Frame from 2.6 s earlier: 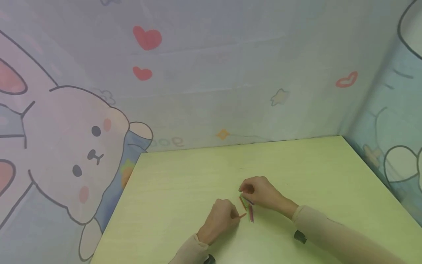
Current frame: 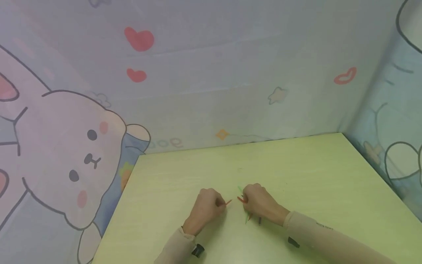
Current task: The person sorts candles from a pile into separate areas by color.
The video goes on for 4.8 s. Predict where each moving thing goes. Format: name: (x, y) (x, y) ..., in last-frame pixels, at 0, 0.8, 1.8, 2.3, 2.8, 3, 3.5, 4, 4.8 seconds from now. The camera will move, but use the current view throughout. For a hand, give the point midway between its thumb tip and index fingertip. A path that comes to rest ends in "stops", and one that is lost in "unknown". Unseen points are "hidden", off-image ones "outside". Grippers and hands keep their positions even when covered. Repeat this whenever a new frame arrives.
red candle: (227, 204) (182, 175) (172, 186) stops
left hand: (222, 202) (182, 176) (172, 186) (172, 186) (172, 186) (172, 187) (174, 185) (188, 182) (216, 190)

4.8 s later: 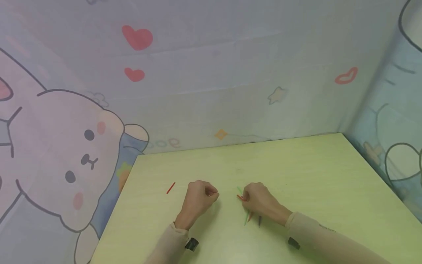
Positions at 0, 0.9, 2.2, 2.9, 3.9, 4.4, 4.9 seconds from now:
red candle: (241, 199) (239, 186) (228, 175) (226, 175) (207, 174) (199, 179) (194, 184)
left hand: (216, 191) (244, 209) (250, 213) (241, 212) stops
right hand: (241, 198) (241, 185) (228, 175) (226, 175) (208, 173) (201, 174) (195, 179)

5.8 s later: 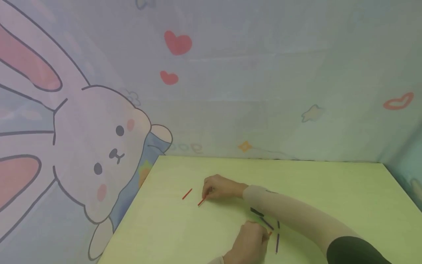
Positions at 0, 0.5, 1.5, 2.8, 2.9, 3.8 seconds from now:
right hand: (204, 194) (199, 196) (199, 193) (224, 178) (229, 177) (269, 185)

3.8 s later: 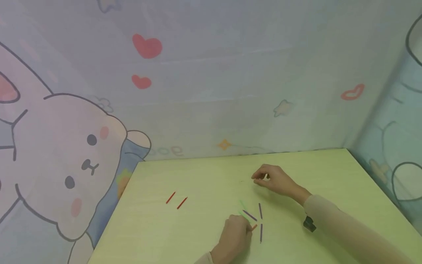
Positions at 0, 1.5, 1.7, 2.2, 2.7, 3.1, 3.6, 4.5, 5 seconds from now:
red candle: (253, 228) (217, 194) (203, 186) (184, 185) (180, 192) (179, 195) (178, 198) stops
left hand: (247, 225) (213, 194) (200, 187) (183, 187) (179, 192) (178, 195) stops
right hand: (249, 177) (254, 185) (253, 187) (243, 198) stops

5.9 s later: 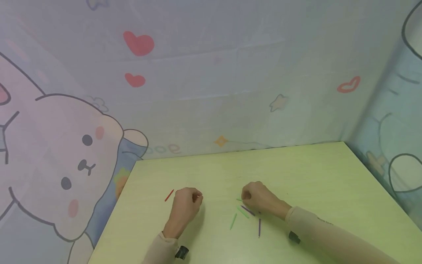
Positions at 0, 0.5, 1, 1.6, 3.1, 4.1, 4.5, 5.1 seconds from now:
green candle: (241, 200) (241, 200) (241, 200) (240, 200) (236, 173) stops
left hand: (201, 194) (227, 214) (231, 219) (228, 218) stops
right hand: (241, 197) (242, 198) (241, 198) (242, 197) (236, 170) stops

